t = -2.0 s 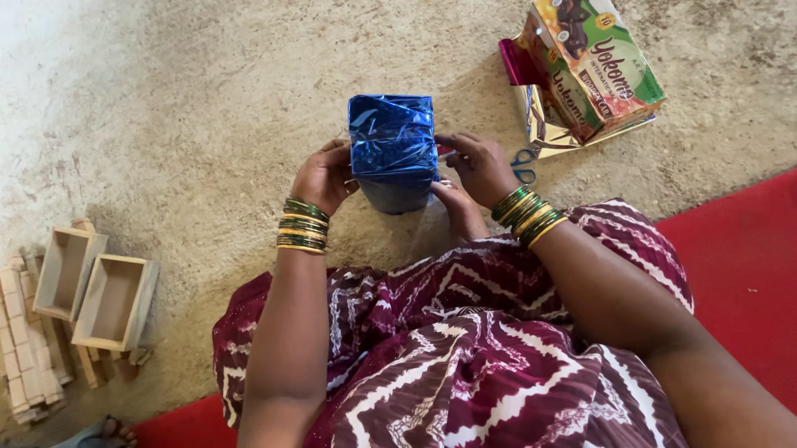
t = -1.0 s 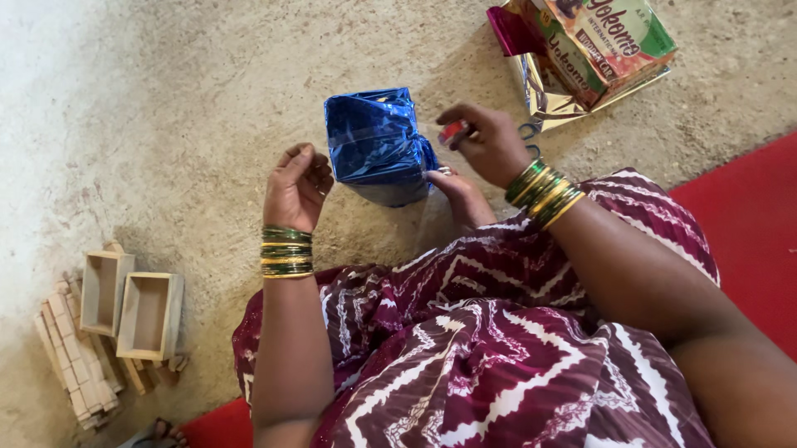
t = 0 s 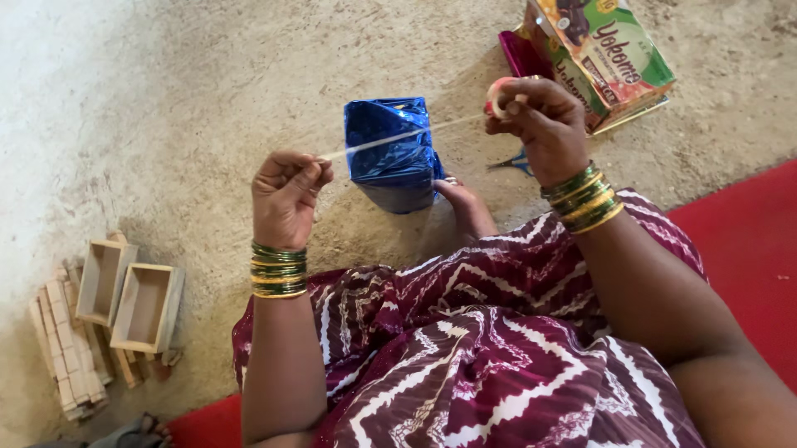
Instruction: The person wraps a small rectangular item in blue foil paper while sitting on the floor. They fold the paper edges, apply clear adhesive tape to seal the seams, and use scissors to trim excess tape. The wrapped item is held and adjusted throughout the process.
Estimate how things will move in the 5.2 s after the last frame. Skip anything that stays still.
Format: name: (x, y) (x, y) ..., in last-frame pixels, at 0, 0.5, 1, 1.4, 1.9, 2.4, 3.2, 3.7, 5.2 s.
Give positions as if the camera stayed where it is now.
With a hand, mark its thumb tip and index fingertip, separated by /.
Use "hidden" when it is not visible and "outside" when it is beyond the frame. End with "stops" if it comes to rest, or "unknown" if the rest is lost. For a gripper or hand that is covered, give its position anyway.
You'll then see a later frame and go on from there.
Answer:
clear tape roll with red core: (503, 98) (529, 112) (533, 108) (518, 107) (508, 116) (489, 127) (433, 152) stops
left hand: (310, 168)/(304, 159) (340, 181)/(339, 171) (327, 161)/(327, 141) (313, 145)/(303, 119) (311, 145)/(298, 116) (324, 150)/(315, 122) (345, 151)/(340, 124) (325, 150)/(324, 138) (391, 165)/(360, 104)
right hand: (514, 102)/(508, 90) (536, 97)/(534, 68) (546, 97)/(539, 84) (527, 104)/(525, 90) (515, 113)/(515, 108) (497, 128)/(494, 125) (434, 179)/(432, 145) (438, 164)/(431, 150) (513, 139)/(504, 135)

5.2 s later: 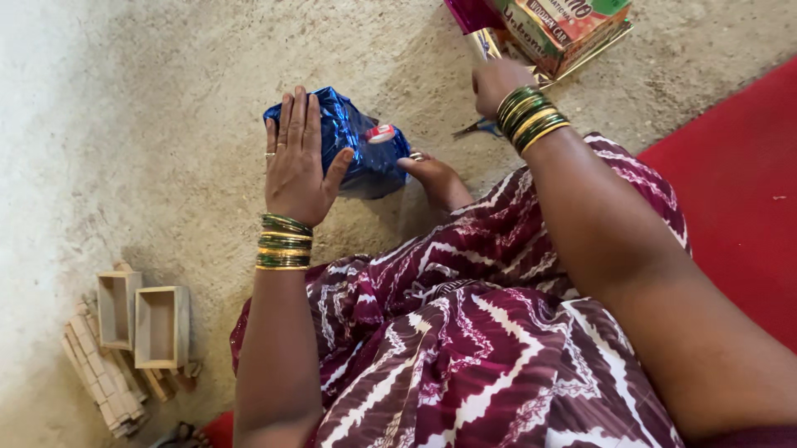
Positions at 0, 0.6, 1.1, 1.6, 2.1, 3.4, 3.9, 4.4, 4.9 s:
clear tape roll with red core: (381, 133) (381, 133) (376, 131) (388, 129) (391, 125) (396, 124) (394, 124) (394, 123) (410, 118)
small blue-handled scissors: (482, 126) (461, 121) (445, 118) (407, 189) (392, 178) (382, 166) (381, 164) (385, 172) (388, 170)
left hand: (353, 152)/(310, 96) (358, 118)/(346, 76) (392, 121)/(357, 95) (392, 132)/(374, 118) (390, 135)/(377, 115) (393, 130)/(377, 116) (391, 131)/(376, 116) (393, 132)/(376, 116) (410, 128)/(396, 113)
right hand: (485, 98)/(476, 96) (477, 126)/(476, 108) (442, 135)/(434, 129) (408, 208)/(388, 196) (387, 200)/(379, 195) (375, 159)/(365, 172) (373, 154)/(364, 171) (390, 156)/(375, 178) (392, 162)/(388, 169)

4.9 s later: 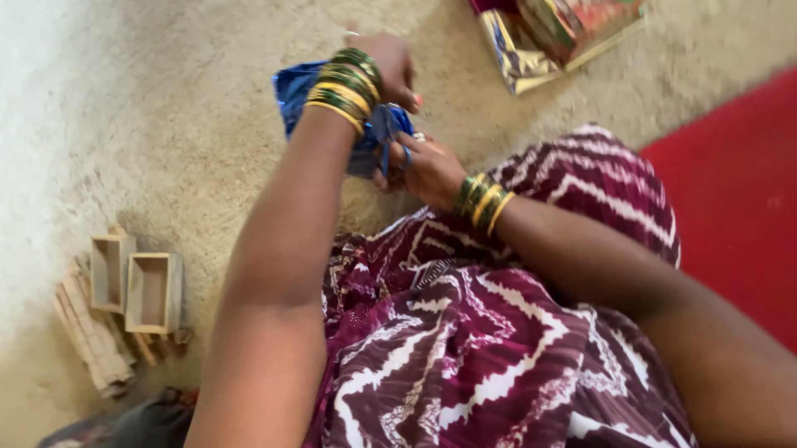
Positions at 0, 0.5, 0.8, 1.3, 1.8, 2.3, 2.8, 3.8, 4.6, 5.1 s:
blue foil-wrapped box: (349, 119) (349, 119) (349, 119) (349, 119) (349, 119) (349, 119) (349, 119) (347, 117) (355, 115) (369, 110)
clear tape roll with red core: (415, 100) (426, 96) (432, 92) (431, 93) (434, 91) (445, 23) (262, 106) (278, 111) (300, 110) (324, 106)
small blue-handled scissors: (390, 149) (402, 136) (404, 127) (405, 127) (404, 129) (449, 142) (430, 188) (399, 192) stops
left hand: (415, 110)/(402, 93) (423, 109)/(409, 96) (428, 105)/(416, 88) (428, 105)/(414, 91) (431, 103)/(419, 87) (445, 37)/(435, 42) (257, 119)/(263, 109) (278, 122)/(282, 120) (301, 121)/(303, 114) (334, 121)/(332, 113)
right hand: (394, 142)/(389, 148) (415, 125)/(393, 136) (414, 114)/(392, 135) (411, 114)/(398, 126) (415, 109)/(390, 128) (438, 153)/(441, 135) (439, 183)/(445, 189) (416, 154)/(387, 92) (381, 142)/(396, 76) (409, 120)/(407, 40)

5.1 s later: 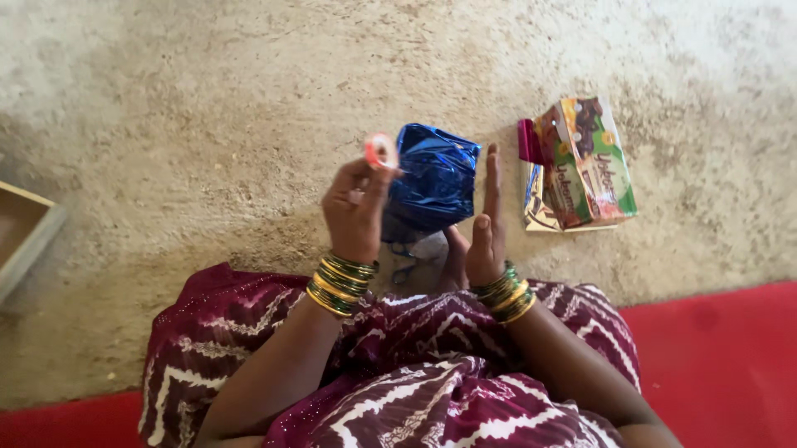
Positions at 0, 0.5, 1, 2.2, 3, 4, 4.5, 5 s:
clear tape roll with red core: (381, 153) (402, 152) (461, 191) (508, 246) (483, 188) (430, 113) (422, 123) (421, 125)
left hand: (385, 172)/(382, 162) (406, 172)/(403, 160) (451, 217)/(459, 204) (483, 262)/(491, 259) (458, 221)/(463, 222) (428, 161)/(427, 168) (417, 168)/(418, 174) (418, 166)/(421, 172)
right hand: (481, 216)/(495, 152) (524, 158)/(510, 124) (475, 191)/(463, 159) (517, 237)/(507, 231) (485, 173)/(479, 173) (434, 97)/(421, 105) (420, 122)/(415, 118) (429, 122)/(412, 117)

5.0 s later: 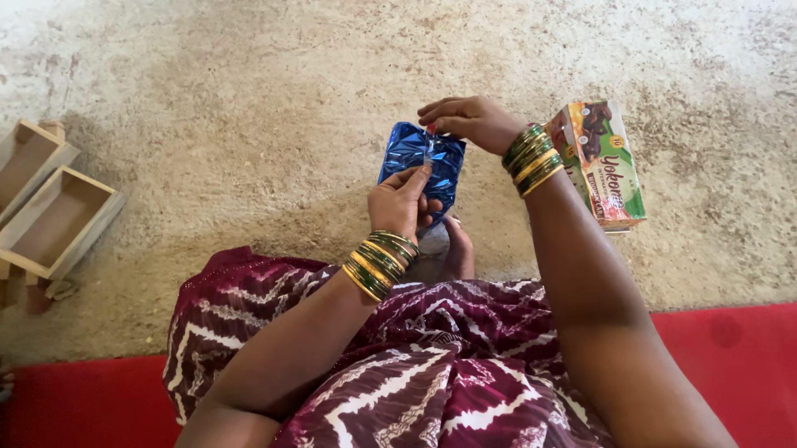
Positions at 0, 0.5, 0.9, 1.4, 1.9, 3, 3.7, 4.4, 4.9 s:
left hand: (426, 166)/(429, 172) (431, 167)/(434, 174) (427, 166)/(428, 171) (425, 169)/(426, 177) (423, 170)/(423, 177) (410, 175)/(408, 151) (421, 201)/(421, 169) (421, 211)/(421, 175) (421, 217)/(420, 184)
right hand: (437, 125)/(423, 121) (437, 180)/(425, 111) (435, 217)/(430, 112) (433, 211)/(428, 114) (434, 209)/(428, 109) (428, 207)/(424, 112) (431, 209)/(425, 116) (444, 133)/(424, 119) (428, 145)/(417, 136)

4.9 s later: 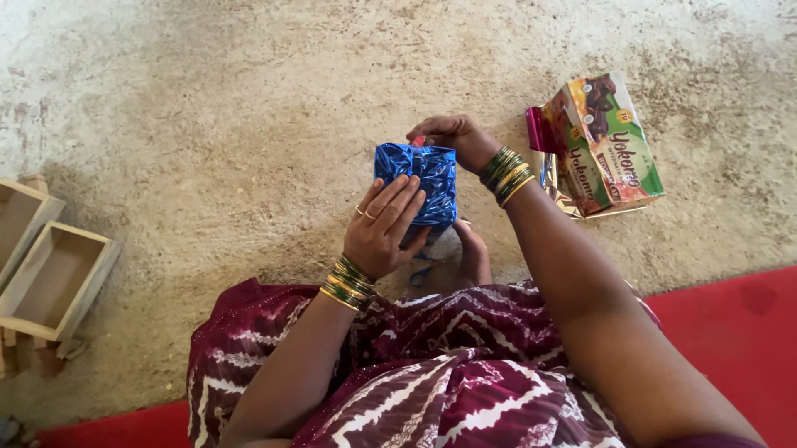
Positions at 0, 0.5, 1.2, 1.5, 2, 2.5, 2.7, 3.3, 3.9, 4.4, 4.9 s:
blue foil-wrapped box: (415, 190) (414, 189) (406, 188) (407, 188) (409, 185) (407, 182) (407, 182) (368, 195) (370, 201) stops
clear tape roll with red core: (420, 141) (420, 139) (413, 135) hidden hidden hidden hidden (384, 175) (382, 183) (390, 185) hidden
small blue-handled scissors: (423, 266) (423, 266) (423, 266) (423, 266) (423, 266) (409, 254) (408, 254) (402, 258) (463, 228) hidden hidden
left hand: (426, 222)/(422, 190) (424, 221)/(420, 188) (413, 215)/(408, 178) (405, 190)/(405, 154) (405, 161)/(394, 116) (387, 114)/(335, 75) (447, 161)/(362, 96) (334, 219)/(368, 127) (385, 159)/(381, 134) (382, 192)/(369, 167) (391, 181)/(369, 164)
right hand: (423, 143)/(410, 136) (421, 154)/(402, 135) (417, 208)/(405, 153) (414, 203)/(402, 149) (483, 164)/(469, 139) (401, 261)/(403, 249) (398, 257)/(399, 242) (401, 249)/(402, 244) (459, 220)/(467, 224) (439, 286)/(441, 288) (399, 286)/(394, 281)

